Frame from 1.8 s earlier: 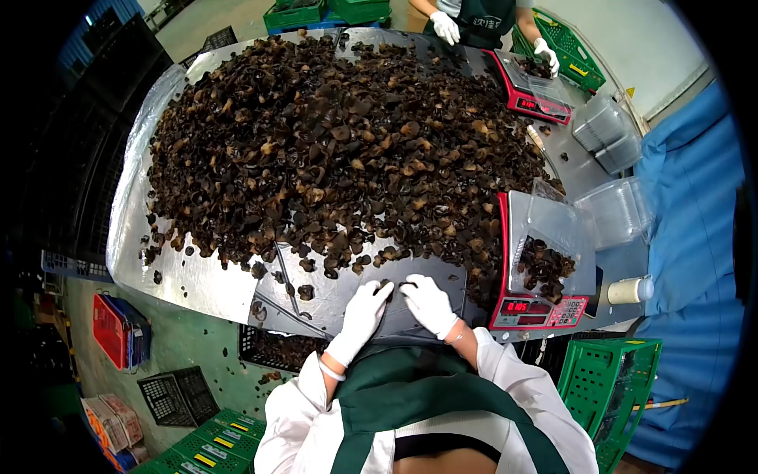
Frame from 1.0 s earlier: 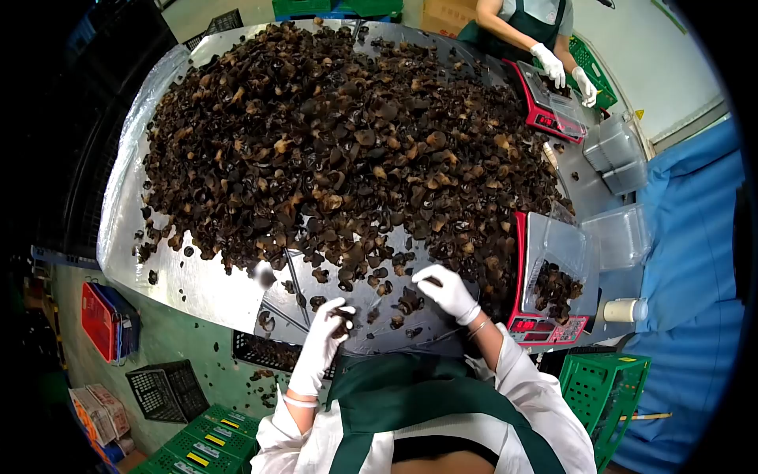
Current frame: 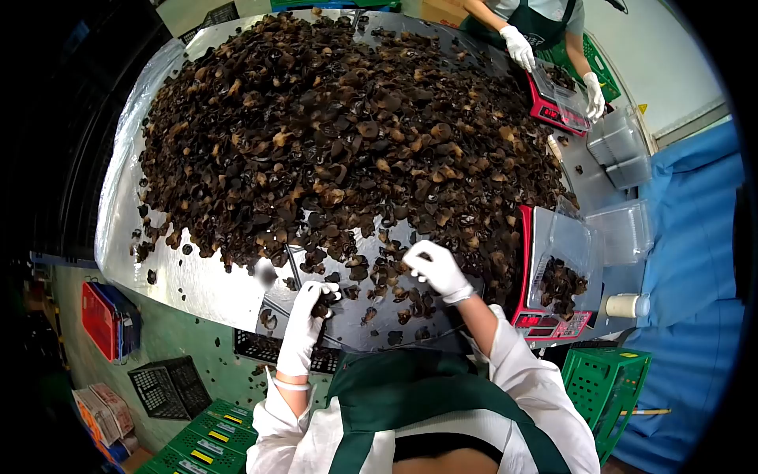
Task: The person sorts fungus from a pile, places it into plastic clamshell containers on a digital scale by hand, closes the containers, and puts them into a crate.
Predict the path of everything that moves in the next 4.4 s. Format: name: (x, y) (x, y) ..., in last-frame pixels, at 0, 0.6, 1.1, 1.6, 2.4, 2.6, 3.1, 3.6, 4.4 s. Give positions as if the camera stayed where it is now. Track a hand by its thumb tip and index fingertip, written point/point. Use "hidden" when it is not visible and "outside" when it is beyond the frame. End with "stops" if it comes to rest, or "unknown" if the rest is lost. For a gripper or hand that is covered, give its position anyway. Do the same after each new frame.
clear plastic clamshell container: (565, 264) (565, 264) (565, 264) (565, 264) (565, 264) (565, 264) (565, 264) (565, 264) (556, 289)
handful of dark fungus: (324, 303) (359, 271) (351, 312) (370, 308) (555, 279) (550, 283) (550, 283) (550, 283) hidden
handful of dark fungus: (419, 261) (457, 280) (434, 302) (457, 294) (572, 288) (576, 294) (576, 294) (576, 294) hidden
left hand: (319, 289)/(325, 289) (364, 278)/(362, 268) (346, 304)/(356, 299) (363, 299)/(374, 291) (574, 273)/(576, 266) (563, 268)/(563, 265) (422, 298)/(420, 286) (485, 298)/(481, 296) (526, 306)/(527, 299)
right hand: (410, 257)/(408, 254) (463, 272)/(453, 265) (422, 316)/(437, 285) (473, 287)/(457, 278) (594, 299)/(597, 280) (607, 304)/(603, 286) (638, 309)/(630, 304) (601, 277)/(606, 267) (571, 323)/(566, 328)

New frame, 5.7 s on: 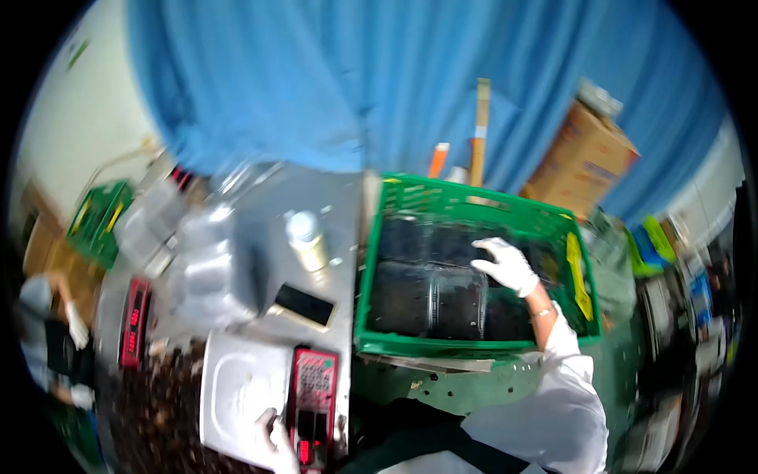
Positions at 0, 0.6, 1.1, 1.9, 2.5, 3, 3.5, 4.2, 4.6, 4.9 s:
clear plastic clamshell container: hidden (202, 277) (152, 306) (236, 428) stops
left hand: (274, 422)/(270, 411) outside outside outside outside outside outside outside outside outside
right hand: (473, 265)/(476, 244) (213, 298)/(218, 289) (195, 335)/(204, 331) outside outside outside outside outside outside outside

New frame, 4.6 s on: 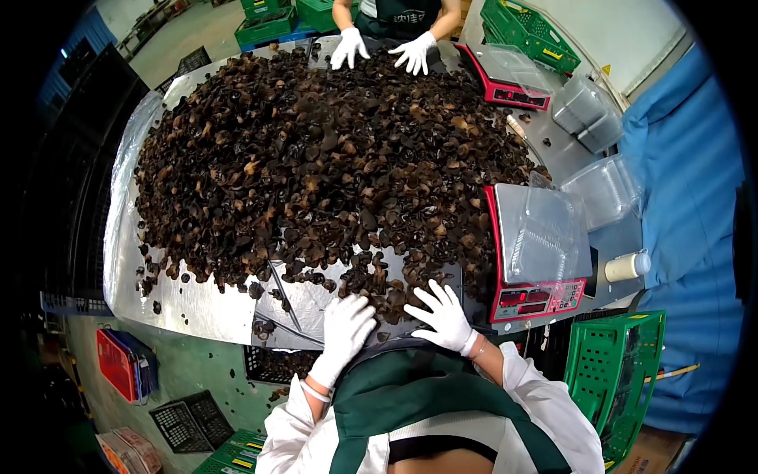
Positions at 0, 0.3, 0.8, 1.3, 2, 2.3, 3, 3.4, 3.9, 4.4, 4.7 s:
large brown fungus piece: hidden hidden (397, 289) (551, 253) (527, 235) stops
left hand: (374, 325)/(371, 308) (353, 273)/(347, 261) (386, 291)/(386, 289) (345, 325)/(338, 321) (400, 313)/(401, 297) (394, 315)/(400, 309) (382, 345)/(376, 316) (358, 324)/(352, 309) (355, 325)/(350, 308) (347, 313)/(341, 303) (346, 301)/(338, 294)
right hand: (414, 335)/(408, 307) (422, 317)/(425, 292) (398, 304)/(395, 277) (554, 255)/(568, 238) (425, 305)/(423, 312) (423, 306)/(413, 315) (413, 317)/(408, 290) (391, 318)/(384, 295) (386, 285)/(380, 272) (346, 320)/(338, 304) (417, 270)/(414, 263)

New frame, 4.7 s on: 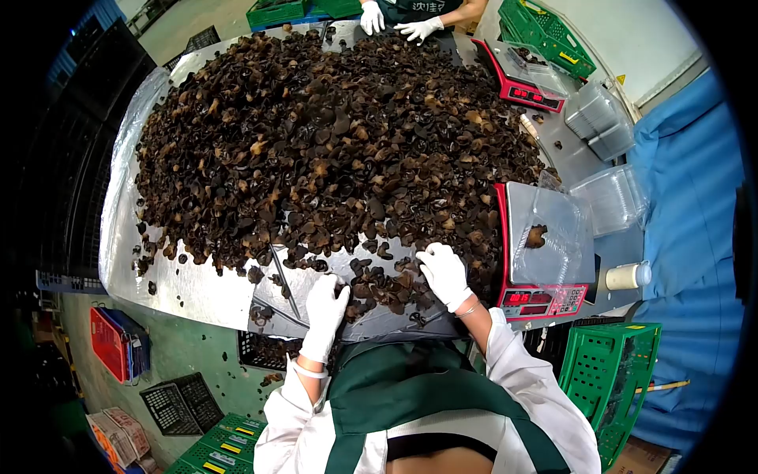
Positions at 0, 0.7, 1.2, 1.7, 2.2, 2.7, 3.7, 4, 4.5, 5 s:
handful of dark fungus: (367, 287) (361, 291) (362, 273) (415, 256) (555, 243) (561, 255) hidden hidden hidden hidden
handful of dark fungus: (404, 289) (386, 286) (402, 272) (480, 259) (577, 258) (578, 267) hidden hidden hidden hidden
left hand: (348, 290)/(341, 283) (372, 308)/(349, 266) (366, 278)/(364, 265) (397, 242)/(419, 229) (547, 229)/(549, 227) (485, 258)/(487, 251) (261, 352)/(251, 346) (281, 305)/(271, 294) (344, 241)/(338, 220) (355, 326)/(354, 314)
right hand: (423, 263)/(420, 255) (372, 306)/(354, 261) (393, 276)/(388, 261) (506, 239)/(487, 219) (593, 244)/(584, 235) (596, 270)/(597, 261) (431, 310)/(436, 279) (403, 304)/(400, 279) (361, 240)/(344, 208) (419, 276)/(414, 273)

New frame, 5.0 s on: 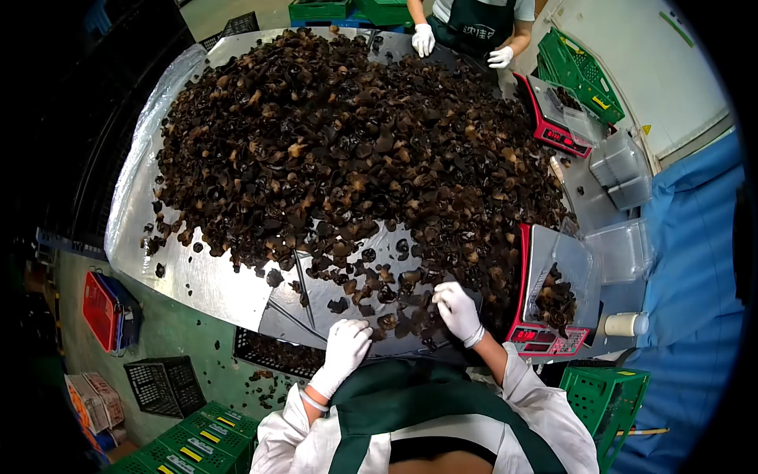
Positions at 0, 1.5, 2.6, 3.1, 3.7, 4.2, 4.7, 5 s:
handful of dark fungus: hidden (429, 304) (455, 302) (579, 309) (583, 312) (583, 312) hidden hidden
left hand: (369, 343)/(371, 332) (330, 303)/(323, 294) (289, 312)/(280, 300) (437, 307)/(442, 294) (541, 316)/(550, 304) (554, 319)/(567, 287) stops
right hand: (440, 304)/(435, 300) (417, 316)/(431, 294) (487, 291)/(469, 279) (601, 301)/(597, 292) (601, 308)/(598, 292) (588, 324)/(593, 316) (570, 306)/(572, 307) (604, 316)/(604, 315)

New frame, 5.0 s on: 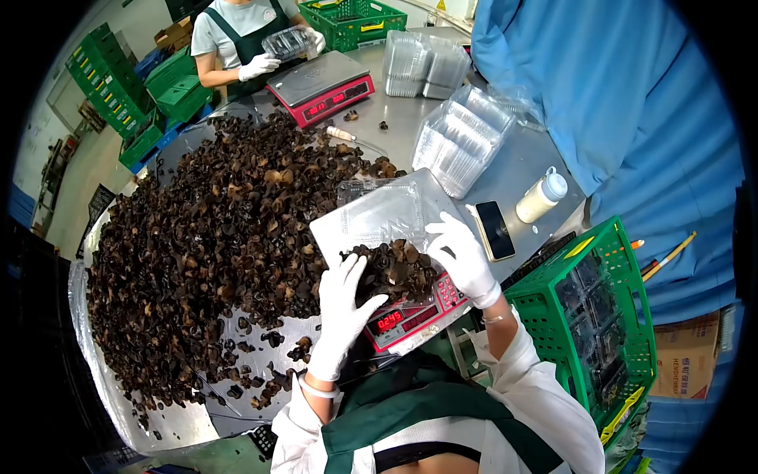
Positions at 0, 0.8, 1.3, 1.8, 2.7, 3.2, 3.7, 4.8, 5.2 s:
clear plastic clamshell container: (385, 246) (385, 246) (385, 246) (385, 246) (385, 246) (385, 246) (384, 260) (396, 332) (642, 315)
left hand: (384, 300)/(362, 260) (378, 305)/(370, 281) (376, 334)/(363, 306) (265, 427)/(255, 425) (356, 275)/(352, 262) (290, 282)/(288, 266) (335, 301)/(337, 284) (343, 298)/(343, 301) (448, 299)/(452, 288)
right hand: (436, 252)/(437, 251) (403, 281)/(408, 265) (394, 286)/(393, 269) (352, 359)/(338, 347) (413, 301)/(409, 289) (458, 253)/(457, 239) (430, 233)/(423, 214) (447, 313)/(442, 286) (640, 332)/(667, 316)

